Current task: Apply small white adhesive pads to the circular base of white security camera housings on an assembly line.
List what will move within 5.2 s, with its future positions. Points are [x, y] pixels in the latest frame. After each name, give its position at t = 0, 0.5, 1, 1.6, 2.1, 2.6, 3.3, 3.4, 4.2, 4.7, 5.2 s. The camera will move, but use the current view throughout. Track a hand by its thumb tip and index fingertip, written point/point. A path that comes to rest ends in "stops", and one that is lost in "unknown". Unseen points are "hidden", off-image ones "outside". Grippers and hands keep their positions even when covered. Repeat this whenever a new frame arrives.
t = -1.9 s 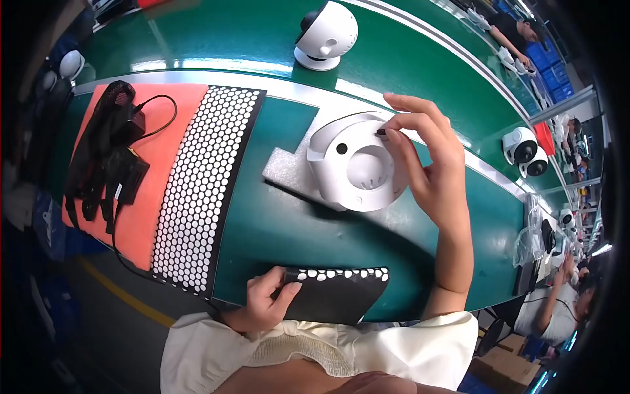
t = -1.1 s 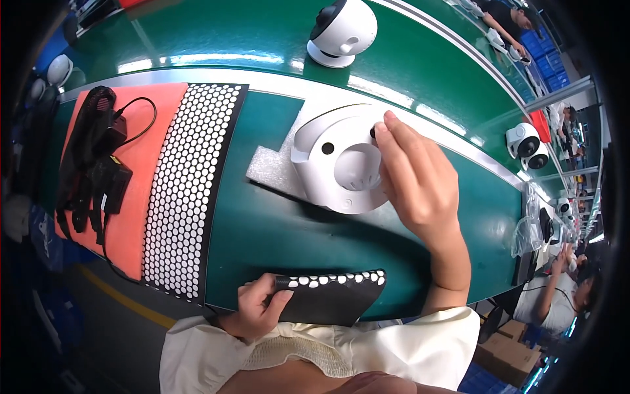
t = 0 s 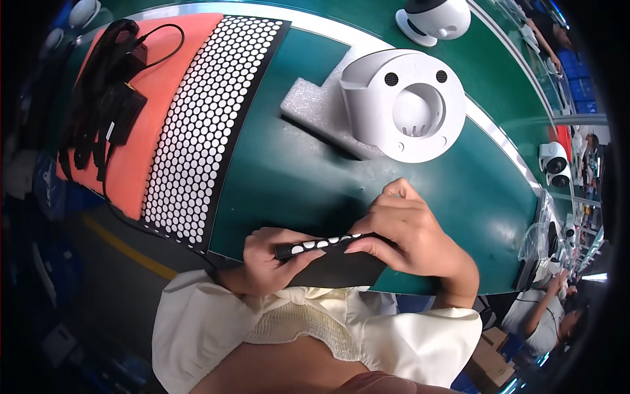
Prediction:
white security camera: [404, 105] [404, 105] [404, 105] [404, 105] [402, 106] [405, 132] [405, 135] [404, 135] [402, 130] [466, 107] [465, 38]
folded black sheet of adhesive pads: [333, 262] [331, 259] [336, 251] [341, 252] [376, 252] [384, 266] [385, 272] [385, 272] [375, 266] [358, 245] [349, 250]
left hand: [320, 251]/[314, 242] [316, 247]/[310, 240] [311, 242]/[305, 234] [319, 246]/[314, 238] [369, 232]/[369, 215] [362, 256]/[356, 246] [359, 269]/[360, 254] [358, 269]/[360, 254] [347, 259]/[344, 247] [342, 225]/[344, 210] [345, 224]/[341, 217]
right hand: [359, 254]/[361, 234] [366, 251]/[352, 228] [422, 150]/[443, 96] [407, 163]/[414, 122] [411, 170]/[411, 147] [454, 186]/[469, 156] [450, 174]/[453, 164] [450, 175]/[452, 165] [469, 99]/[437, 81] [461, 114]/[457, 114] [438, 65]/[443, 59]

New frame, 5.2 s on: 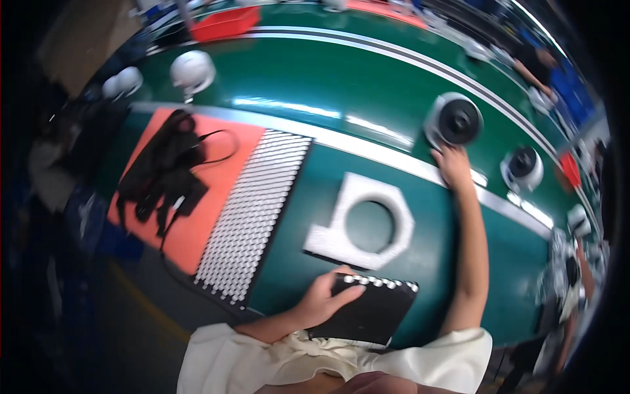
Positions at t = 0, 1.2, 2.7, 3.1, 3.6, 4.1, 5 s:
white security camera: [454, 122] [516, 165] stops
folded black sheet of adhesive pads: [366, 309] [374, 314] [355, 291] [358, 287] [357, 287] [357, 286] [368, 291]
white foam ring holder: [364, 225] [364, 225] [364, 225] [380, 227] [371, 225] stops
left hand: [363, 289]/[360, 286] [367, 292]/[365, 281] [333, 278]/[329, 263] [335, 280]/[324, 264] [331, 286]/[316, 275] [335, 287]/[317, 277] [356, 279]/[333, 265]
right hand: [438, 154]/[442, 147] [416, 157]/[422, 166] [428, 157]/[424, 164] [375, 276]/[381, 229] [383, 275]/[375, 257] [381, 268]/[374, 257] [392, 264]/[390, 249]

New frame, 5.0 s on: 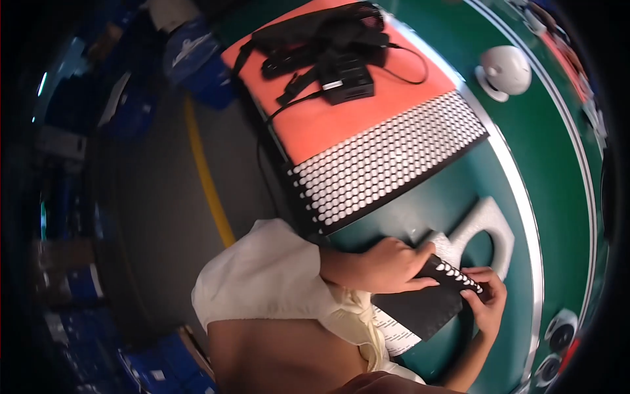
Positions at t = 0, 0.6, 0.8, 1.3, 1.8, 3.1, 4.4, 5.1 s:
white security camera: [504, 72] [504, 72] [504, 72] [522, 104] [554, 158] [494, 257] stops
folded black sheet of adhesive pads: [425, 298] [427, 300] [423, 300] [418, 292] [422, 297] [431, 333] [414, 309] [412, 304]
left hand: [428, 281]/[423, 253] [424, 287]/[423, 256] [419, 287]/[419, 261] [408, 276]/[410, 255] [413, 279]/[413, 259] [413, 302]/[414, 286] [401, 284]/[401, 274] [402, 287]/[403, 276]
right hand: [460, 293]/[468, 280] [458, 296]/[465, 282] [464, 295]/[467, 282] [498, 133]/[506, 138] [565, 160]/[554, 157] [458, 340]/[465, 333] [508, 312]/[522, 304] [527, 242]/[540, 218]

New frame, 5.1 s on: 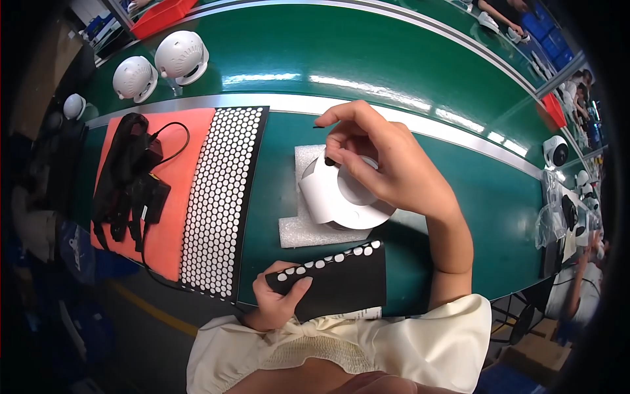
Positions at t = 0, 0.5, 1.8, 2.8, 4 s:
folded black sheet of adhesive pads: [333, 280] [333, 280] [336, 280] [335, 295] [349, 295]
right hand: [344, 154]/[328, 127] [366, 155]/[355, 129] [350, 176]/[329, 164] [352, 281]/[342, 257] [363, 280]/[355, 272]

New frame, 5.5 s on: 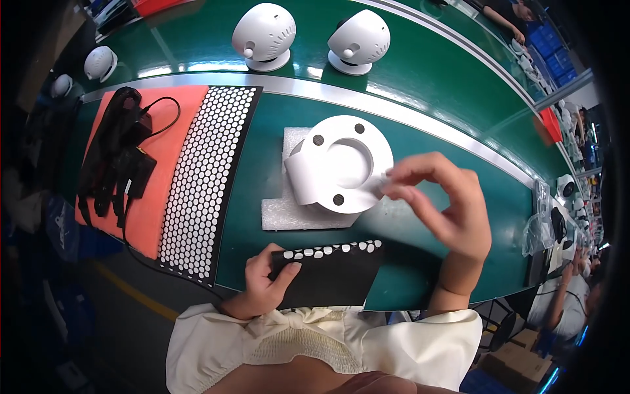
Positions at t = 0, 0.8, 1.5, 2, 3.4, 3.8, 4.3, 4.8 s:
white security camera: [340, 165] [340, 165] [340, 165] [376, 211] [505, 123] [518, 129] stops
white security camera: [264, 36] [264, 36] [264, 36] [264, 36] [264, 36] [264, 36] [425, 66] [329, 142]
left hand: [298, 262]/[287, 264] [296, 262]/[287, 261] [299, 259]/[288, 261] [293, 257]/[285, 258] [283, 256]/[274, 258] [287, 257]/[277, 260] [295, 260]/[285, 259] [293, 257]/[283, 259]
right hand: [399, 197]/[393, 172] [399, 196]/[393, 187] [431, 166]/[416, 108] [399, 194]/[400, 172] [483, 136]/[484, 136] [449, 128]/[455, 132] [400, 102]/[407, 95] [466, 140]/[433, 137]

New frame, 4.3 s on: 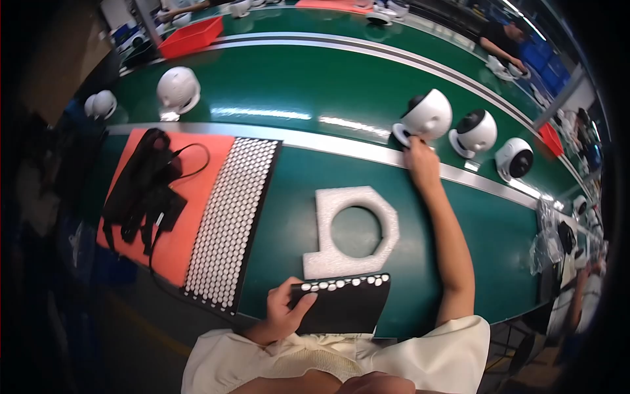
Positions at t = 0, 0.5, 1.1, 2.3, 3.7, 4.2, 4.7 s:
white security camera: [424, 118] [357, 197] [352, 204] stops
folded black sheet of adhesive pads: [341, 304] [338, 303] [341, 307] [335, 295] [344, 291] [342, 287] [342, 285]
left hand: [315, 295]/[306, 294] [314, 292]/[304, 294] [313, 300]/[304, 296] [325, 293]/[319, 285] [327, 289]/[319, 281] [326, 286]/[317, 279] [326, 285]/[315, 276]
right hand: [408, 150]/[413, 142] [459, 181]/[432, 182] [375, 302]/[379, 271] [371, 290]/[352, 275] [348, 195]/[334, 177] [377, 170]/[374, 168] [375, 189]/[370, 176]

